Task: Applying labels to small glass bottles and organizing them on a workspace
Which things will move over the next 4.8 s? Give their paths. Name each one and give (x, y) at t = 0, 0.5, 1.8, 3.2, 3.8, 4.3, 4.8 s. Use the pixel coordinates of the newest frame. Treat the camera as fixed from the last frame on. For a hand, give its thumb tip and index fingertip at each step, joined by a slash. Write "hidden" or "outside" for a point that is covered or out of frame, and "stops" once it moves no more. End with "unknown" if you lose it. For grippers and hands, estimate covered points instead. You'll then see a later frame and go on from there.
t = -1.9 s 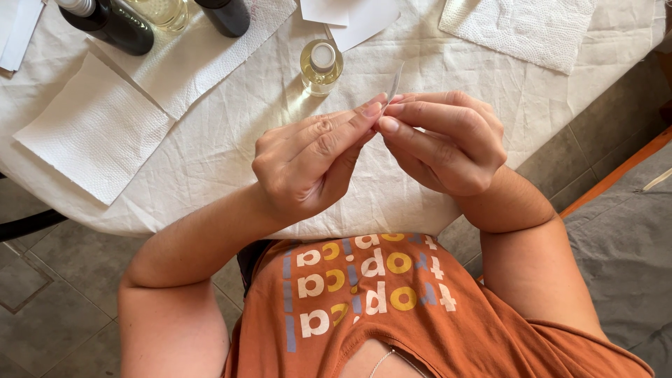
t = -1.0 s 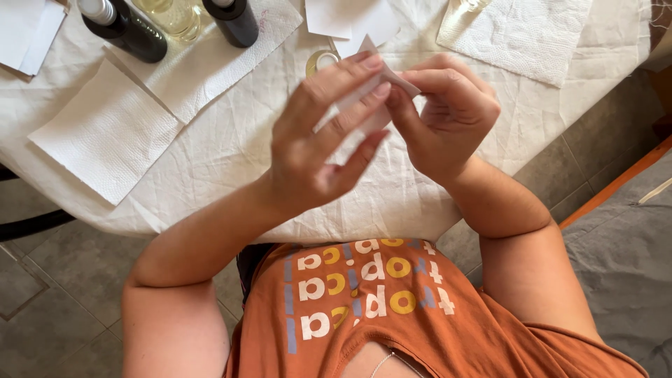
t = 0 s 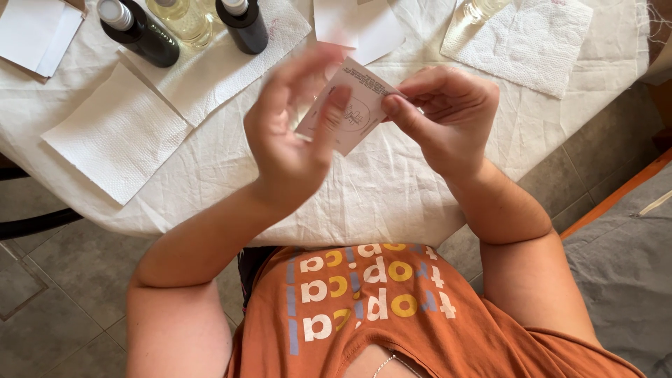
printed white label: (352, 107) (361, 132) hidden hidden hidden hidden hidden
left hand: (344, 93)/(331, 58) (383, 150)/(386, 79) (386, 157)/(357, 196) (398, 153)/(359, 190) (395, 149)/(352, 194) (393, 148)/(358, 187) (401, 154)/(356, 193)
right hand: (386, 101)/(395, 97) (383, 92)/(407, 68) (396, 124)/(407, 118) (413, 125)/(397, 119) (412, 125)/(396, 119) (400, 126)/(406, 113) (412, 133)/(400, 126)

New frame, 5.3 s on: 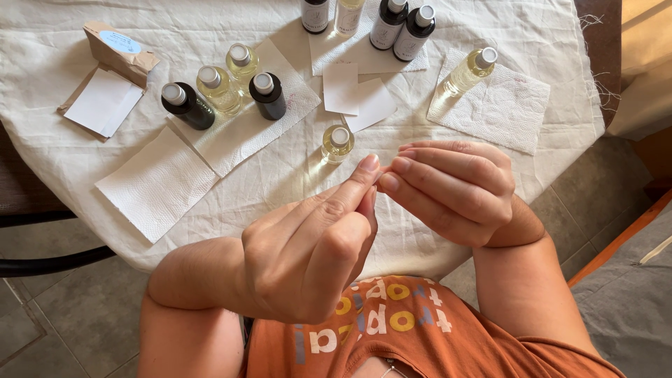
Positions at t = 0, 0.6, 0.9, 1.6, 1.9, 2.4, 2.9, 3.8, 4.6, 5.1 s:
left hand: (381, 202)/(351, 231) (379, 198)/(351, 227) (382, 199)/(351, 227) (383, 198)/(352, 229) (383, 195)/(351, 229) (383, 197)/(352, 228) (384, 196)/(357, 228) (389, 194)/(356, 231) (376, 233)/(359, 230) (372, 230)/(358, 225)

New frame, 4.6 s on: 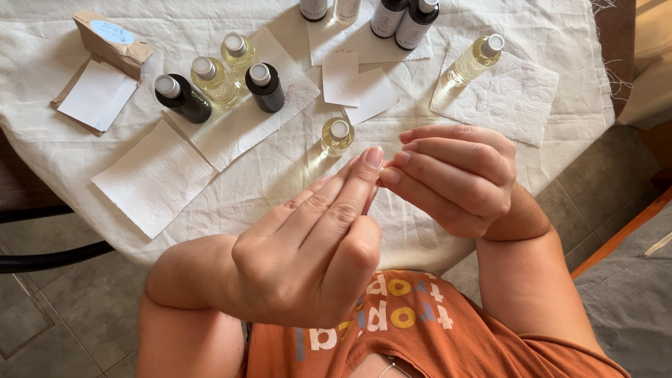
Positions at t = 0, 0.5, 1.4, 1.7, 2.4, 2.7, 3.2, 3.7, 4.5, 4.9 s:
printed white label: hidden hidden hidden hidden (353, 231) (361, 228) (299, 210) (163, 122) (340, 146) (350, 150)
white label backing paper: hidden hidden hidden hidden hidden hidden (344, 176) (361, 78) (358, 100) (358, 100)
left hand: (373, 236)/(357, 231) (369, 232)/(355, 225) (369, 233)/(360, 227) (369, 232)/(360, 226) (380, 192)/(383, 185) (383, 201)/(373, 190) (260, 142)/(242, 130) outside (259, 172)/(261, 179) (293, 160)/(282, 165)
right hand: (396, 176)/(384, 168) (387, 170)/(386, 169) (388, 170)/(388, 159) (393, 171)/(386, 159) (389, 186)/(387, 181) (387, 185)/(384, 183) (377, 191)/(387, 180) (390, 67)/(404, 64) (375, 138)/(380, 105) (381, 133)/(392, 131)

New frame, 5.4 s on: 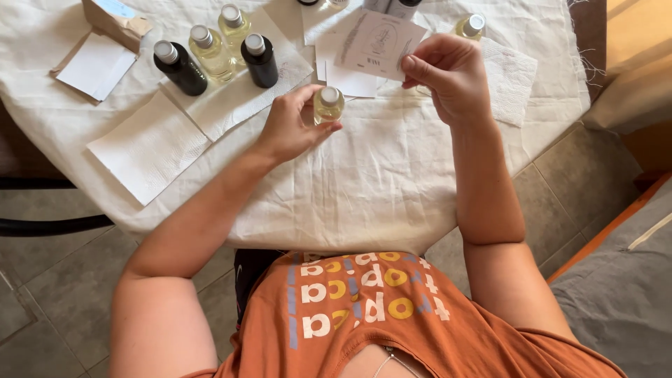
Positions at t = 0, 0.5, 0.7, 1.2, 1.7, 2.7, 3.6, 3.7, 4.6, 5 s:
printed white label: (380, 44) (334, 98) (326, 102) (325, 103) (325, 103) (325, 103) (324, 112) (323, 113) (323, 116) (331, 116)
small clear glass bottle with silver cap: (328, 107) (313, 89) (310, 91) (316, 95) (315, 94) (315, 93) (315, 96) (315, 97) (320, 102) (333, 104)
left hand: (344, 128)/(333, 96) (272, 62)/(332, 63) (301, 91)/(336, 77) (317, 105)/(326, 84) (324, 106)/(328, 81) (324, 100)/(328, 79) (274, 89)/(329, 83) (279, 92)/(331, 79) (269, 89)/(309, 48) (344, 144)/(328, 67)
right hand: (406, 61)/(411, 61) (363, 103)/(365, 99) (353, 106)/(359, 104) (350, 106)/(355, 105) (348, 107)/(356, 105) (344, 99)/(359, 86) (309, 126)/(359, 41) (308, 124)/(361, 36) (332, 125)/(324, 85) (342, 108)/(332, 82)

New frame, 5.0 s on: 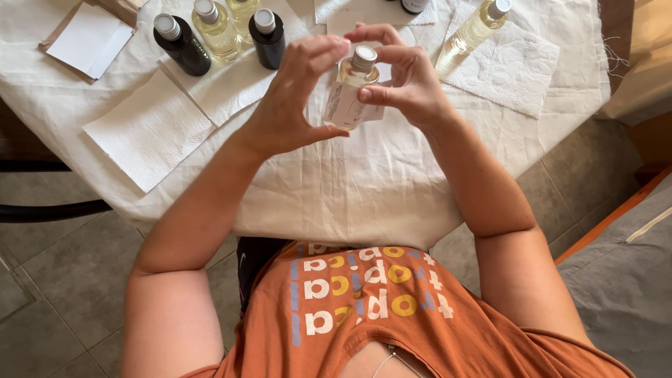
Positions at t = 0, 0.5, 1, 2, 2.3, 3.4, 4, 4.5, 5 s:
printed white label: (348, 103) (345, 97) (339, 97) (351, 94) (340, 89) (338, 70) (362, 92) (362, 90) (365, 104)
small clear glass bottle with silver cap: (351, 90) (346, 84) (345, 82) (356, 78) (341, 73) (324, 68) (352, 80) (347, 81) (353, 92)
left hand: (360, 134)/(348, 49) (357, 118)/(336, 52) (347, 82)/(338, 54) (341, 73)/(346, 65) (353, 96)/(325, 46) (347, 112)/(293, 33) (366, 131)/(321, 52) (365, 135)/(367, 81) (360, 131)/(361, 104)
right hand: (360, 95)/(348, 65) (328, 116)/(388, 7) (330, 104)/(424, 3) (331, 81)/(404, 11) (333, 116)/(407, 10) (352, 117)/(367, 32) (371, 92)/(332, 79) (378, 90)/(356, 97) (379, 91)/(353, 100)

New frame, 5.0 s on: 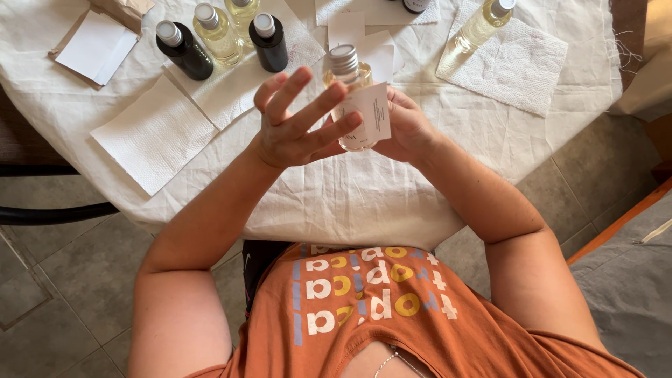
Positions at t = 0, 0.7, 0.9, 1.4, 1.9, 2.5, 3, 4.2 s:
printed white label: (363, 113) (351, 119) (349, 119) (343, 114) (336, 120) (344, 90) (363, 76) (365, 71)
small clear glass bottle with silver cap: (351, 101) (346, 106) (344, 107) (341, 104) (335, 113) (340, 85) (370, 69) (375, 64)
left hand: (359, 139)/(358, 114) (351, 157)/(359, 95) (348, 155)/(354, 93) (366, 121)/(372, 122) (343, 151)/(341, 81) (349, 128)/(364, 116) (357, 122)/(337, 92) (373, 148)/(371, 130)
right hand: (377, 100)/(351, 109) (368, 101)/(340, 98) (365, 101)/(338, 102) (363, 100)/(340, 94) (355, 104)/(329, 99) (363, 80)/(325, 87) (382, 88)/(370, 71) (381, 87)/(383, 49)

